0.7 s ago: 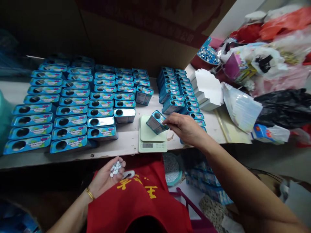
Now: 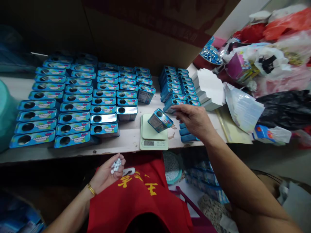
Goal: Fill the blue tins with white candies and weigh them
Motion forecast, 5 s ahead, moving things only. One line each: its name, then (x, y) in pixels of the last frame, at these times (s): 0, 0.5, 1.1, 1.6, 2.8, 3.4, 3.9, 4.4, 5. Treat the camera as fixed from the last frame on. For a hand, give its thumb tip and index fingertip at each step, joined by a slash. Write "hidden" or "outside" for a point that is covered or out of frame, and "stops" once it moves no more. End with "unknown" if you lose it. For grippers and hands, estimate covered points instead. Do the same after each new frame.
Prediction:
blue candy tin: (160, 121) (160, 121) (160, 121) (157, 120) (145, 101) stops
blue candy tin: (174, 104) (174, 104) (174, 104) (174, 104) (158, 123) (163, 124) (163, 123) (152, 129) (154, 127)
handful of white candies: (116, 166) (116, 167) (122, 164) (117, 160) (121, 165) (122, 163) (123, 157) (130, 146) (138, 134)
left hand: (120, 156)/(122, 158) (121, 158)/(123, 159) (126, 155)/(129, 155) (121, 149)/(123, 152) (124, 156)/(127, 155) (125, 154)/(128, 152) (125, 149)/(128, 147) unknown
right hand: (176, 113)/(170, 109) (176, 128)/(173, 128) (163, 118)/(160, 118) (159, 123)/(161, 109) (164, 124)/(162, 123) (182, 129)/(181, 121) (166, 131)/(169, 120) (164, 133)/(153, 127) (160, 134)/(149, 129)

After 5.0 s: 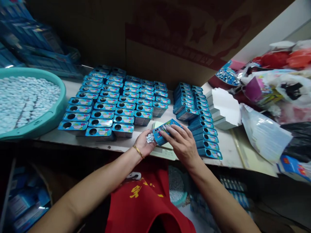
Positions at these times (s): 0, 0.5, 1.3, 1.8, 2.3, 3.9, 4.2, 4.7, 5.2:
handful of white candies: (150, 138) (145, 140) (144, 163) (142, 163) hidden hidden hidden (149, 143) (138, 164)
left hand: (153, 130)/(157, 128) (145, 133)/(148, 132) (147, 154)/(150, 152) (145, 157)/(148, 155) unknown
right hand: (171, 140)/(162, 133) (174, 136)/(176, 130) (172, 144)/(173, 140) (178, 147)/(176, 140) (145, 179)/(141, 169) (167, 141)/(176, 131) (170, 140)/(171, 130) (174, 142)/(175, 132) (189, 147)/(194, 137)

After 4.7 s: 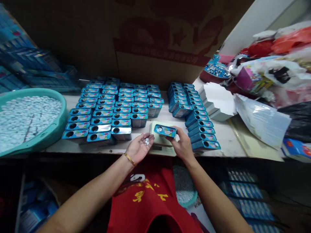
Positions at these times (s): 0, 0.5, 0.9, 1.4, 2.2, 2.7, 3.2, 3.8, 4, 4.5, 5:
blue candy tin: (165, 132) (167, 129) (167, 129) (167, 128) (138, 126) stops
blue candy tin: (182, 111) (182, 111) (182, 111) (182, 111) (182, 111) (180, 109) (163, 129) (167, 128) (167, 128) (167, 128) (169, 126)
handful of white candies: (146, 141) (139, 162) (142, 164) (136, 169) (123, 171) (125, 170) (133, 168) (133, 162) (134, 162) (139, 159) (139, 158)
left hand: (145, 135)/(148, 134) (140, 156)/(142, 152) (143, 161)/(145, 156) (138, 160)/(140, 156) (125, 164)/(126, 159) (127, 163)/(128, 158) (135, 162)/(136, 157) (134, 162)/(136, 155) (136, 162)/(137, 155) (139, 156)/(141, 152) (139, 155)/(141, 151)
right hand: (170, 137)/(169, 128) (184, 140)/(188, 130) (190, 147)/(189, 142) (168, 134)/(173, 119) (142, 129)/(138, 119) (183, 111)/(181, 108) (168, 129)/(165, 128) (190, 138)/(186, 133) (189, 138)/(187, 132) (179, 136)/(183, 126) (174, 134)/(180, 119)

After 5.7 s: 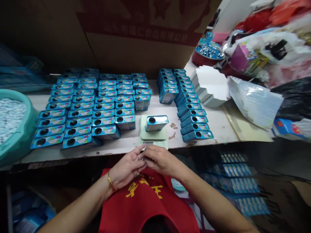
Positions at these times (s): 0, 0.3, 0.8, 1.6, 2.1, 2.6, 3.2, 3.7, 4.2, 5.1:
blue candy tin: (156, 123) (156, 123) (156, 123) (152, 125) (105, 142) stops
blue candy tin: (169, 96) (169, 96) (169, 96) (169, 96) (169, 96) (167, 96) (167, 95) (155, 125) (164, 122) (164, 122)
handful of white candies: (118, 163) (114, 165) (107, 169) (99, 180) (101, 171) (105, 171) (106, 173) (118, 173) hidden hidden
pale green digital scale: (154, 133) (154, 133) (154, 133) (154, 133) (154, 133) (154, 133) (154, 133) (154, 133) (154, 133) (166, 132)
left hand: (146, 162)/(148, 143) (136, 157)/(139, 143) (109, 165)/(111, 158) (101, 173)/(104, 166) (102, 164)/(104, 160) (106, 166)/(108, 159) (107, 168)/(110, 161) (120, 165)/(123, 160) (139, 142)/(141, 138) (153, 138)/(153, 137)
right hand: (147, 159)/(142, 159) (155, 125)/(150, 124) (173, 125)/(172, 117) (157, 128)/(154, 117) (102, 153)/(96, 143) (169, 96)/(166, 91) (168, 94)/(166, 94) (160, 127)/(159, 129) (168, 144)/(169, 133) (187, 165)/(180, 161)

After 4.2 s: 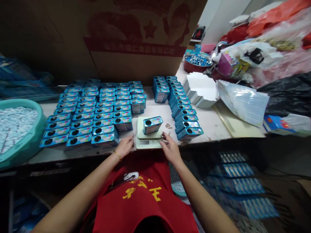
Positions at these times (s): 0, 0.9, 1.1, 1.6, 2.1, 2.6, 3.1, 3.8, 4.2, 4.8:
blue candy tin: (152, 125) (152, 125) (152, 125) (152, 125) (152, 125) (161, 126) (129, 129) stops
blue candy tin: (162, 95) (162, 95) (162, 95) (162, 95) (162, 95) (162, 95) (162, 95) (160, 117) (161, 120) (162, 120)
handful of white candies: hidden hidden (152, 157) (140, 164) (127, 172) (120, 169) (116, 166) (117, 166) (121, 168) (126, 161)
pale green digital scale: (149, 133) (160, 131) stops
left hand: (136, 140)/(138, 137) (148, 137)/(149, 136) (152, 147)/(156, 147) (129, 166)/(138, 163) (127, 168)/(132, 166) (120, 165)/(125, 161) (116, 162)/(120, 159) (118, 162)/(123, 158) (122, 165)/(125, 160) (126, 158)/(129, 154)
right hand: (162, 141)/(162, 131) (179, 159)/(173, 155) (165, 164)/(159, 159) (131, 180)/(126, 175) (165, 138)/(163, 127) (165, 126)/(159, 119) (141, 113)/(139, 109) (164, 113)/(161, 113) (172, 116)/(170, 113) (180, 116)/(177, 110)

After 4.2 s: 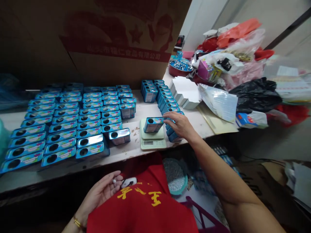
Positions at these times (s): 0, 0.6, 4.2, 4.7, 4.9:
handful of white candies: (115, 182) (119, 172) (133, 185) (126, 200) (127, 196)
left hand: (115, 178)/(119, 172) (119, 169)/(123, 164) (139, 175)/(142, 174) (133, 189)/(140, 187) (128, 186)/(132, 185)
right hand: (165, 120)/(162, 117) (172, 120)/(169, 114) (137, 190)/(135, 186) (137, 209)/(132, 207) (142, 173)/(139, 172)

